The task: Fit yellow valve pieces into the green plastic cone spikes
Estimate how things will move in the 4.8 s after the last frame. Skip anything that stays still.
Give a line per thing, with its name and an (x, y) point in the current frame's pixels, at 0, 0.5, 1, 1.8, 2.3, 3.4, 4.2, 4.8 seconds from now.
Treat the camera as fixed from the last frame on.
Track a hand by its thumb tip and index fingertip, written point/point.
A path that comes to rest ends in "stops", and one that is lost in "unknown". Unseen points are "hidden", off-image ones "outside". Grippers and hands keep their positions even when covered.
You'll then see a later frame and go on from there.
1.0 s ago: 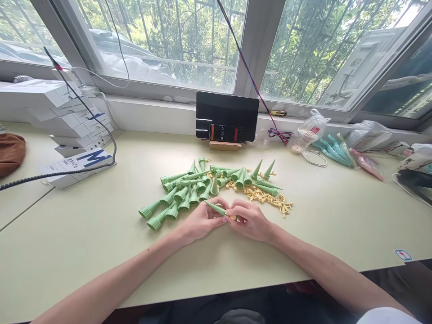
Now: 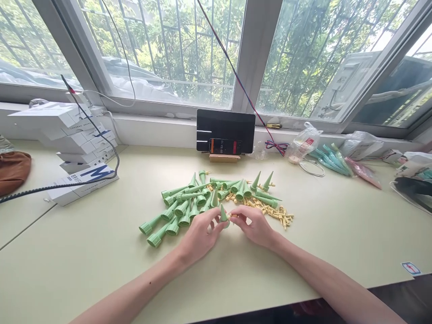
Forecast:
green plastic cone spike: (223, 215) (223, 218) (224, 221) (230, 226) (275, 189) stops
yellow valve piece: (230, 217) (230, 219) hidden hidden (284, 192) hidden (280, 194) (280, 194)
left hand: (226, 222)/(228, 222) (224, 223)/(225, 223) (228, 226)/(224, 232) (232, 230)/(233, 226) (228, 227)/(231, 228) (227, 228)/(230, 227) (219, 224)/(231, 220) (227, 225)/(232, 220)
right hand: (232, 218)/(230, 220) (231, 218)/(230, 222) (231, 219)/(229, 216) (238, 223)/(238, 226) (282, 181)/(284, 184) (254, 186)/(252, 187) (253, 194)/(249, 191) (253, 193)/(249, 193)

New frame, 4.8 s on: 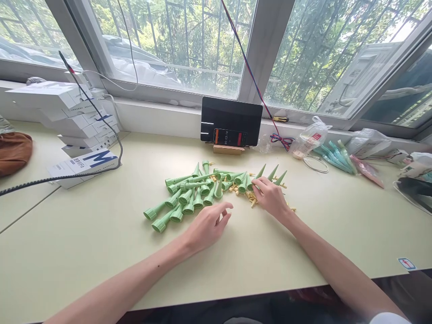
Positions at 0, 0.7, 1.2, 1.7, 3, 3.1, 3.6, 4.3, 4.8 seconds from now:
green plastic cone spike: (249, 182) (232, 194) (232, 196) (232, 202) (229, 195) stops
left hand: (229, 214)/(234, 210) (233, 207)/(235, 209) (231, 206)/(234, 202) (236, 211)/(237, 205) stops
right hand: (255, 185)/(251, 185) (236, 215)/(228, 209) (234, 214)/(234, 197) (230, 219)/(231, 197) (246, 195)/(243, 185) (251, 189)/(246, 186) (247, 195)/(246, 193) (246, 194)/(247, 196) (246, 193)/(246, 198)

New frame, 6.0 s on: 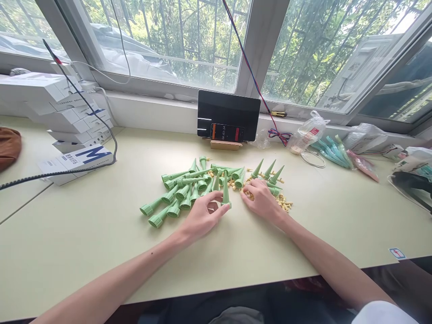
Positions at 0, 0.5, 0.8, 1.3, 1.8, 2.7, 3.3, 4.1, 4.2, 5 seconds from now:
yellow valve piece: hidden (239, 193) (234, 198) (234, 198) (233, 199) (234, 199) (234, 200) (232, 200) (233, 200) (233, 203)
right hand: (243, 192)/(244, 196) (244, 192)/(243, 199) (242, 197)/(237, 199) (242, 198)/(236, 198) (240, 203)/(236, 203) (240, 199)/(233, 193) (239, 201)/(233, 195) (236, 203)/(232, 196) (237, 202)/(232, 196) (236, 203)/(235, 208)

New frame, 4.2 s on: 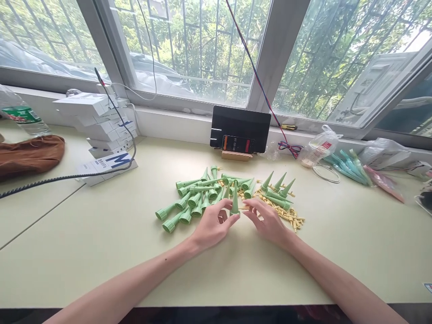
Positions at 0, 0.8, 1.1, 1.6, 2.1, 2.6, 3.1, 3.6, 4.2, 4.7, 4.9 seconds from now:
green plastic cone spike: (235, 202) (236, 205) (237, 205) (237, 203) (235, 201) (237, 206) (240, 209) (235, 202) stops
right hand: (247, 212)/(242, 205) (246, 214)/(244, 219) (247, 213)/(250, 223) (246, 212)/(244, 213) (244, 214)/(244, 211) (248, 212)/(245, 216) (248, 212)/(244, 212) (246, 212)/(243, 203) (247, 211)/(242, 204) (247, 212)/(241, 206) (247, 212)/(240, 208)

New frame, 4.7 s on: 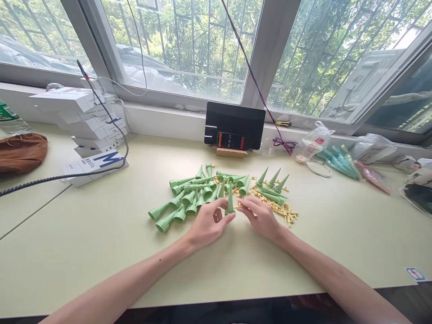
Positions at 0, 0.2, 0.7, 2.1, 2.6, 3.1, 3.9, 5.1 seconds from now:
right hand: (242, 209)/(235, 203) (241, 209)/(235, 205) (242, 210)/(239, 215) (241, 209)/(238, 207) (243, 210)/(241, 211) (245, 209)/(250, 220) (240, 209)/(237, 203) (242, 210)/(241, 215)

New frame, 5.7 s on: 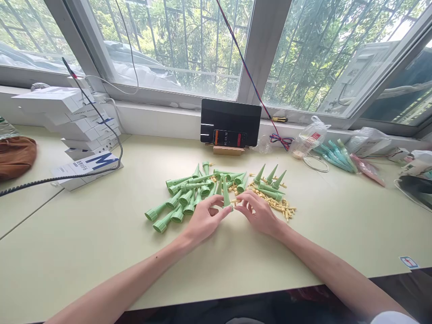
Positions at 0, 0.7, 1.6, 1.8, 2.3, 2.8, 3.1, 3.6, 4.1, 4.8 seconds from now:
green plastic cone spike: (226, 195) (227, 197) (234, 206) (234, 205) (228, 197) (229, 198) (230, 200) (232, 202) (226, 195) (227, 197)
yellow valve piece: (234, 203) (235, 205) (238, 211) (238, 211) (237, 205) (236, 206) (237, 207) (239, 209) (234, 202) (236, 205)
left hand: (233, 206)/(229, 202) (234, 208)/(231, 204) (235, 220)/(236, 211) (234, 219)/(236, 211) (234, 210)/(230, 204) (235, 211)/(233, 206) (235, 212)/(231, 206) (235, 215)/(232, 206) (233, 206)/(228, 202) (234, 209)/(232, 207)
right hand: (238, 207)/(236, 202) (240, 208)/(237, 205) (242, 208)/(251, 218) (242, 207)/(248, 217) (240, 207)/(235, 200) (239, 207)/(234, 204) (240, 207)/(235, 208) (242, 208)/(241, 216) (238, 208)/(235, 203) (241, 209)/(238, 207)

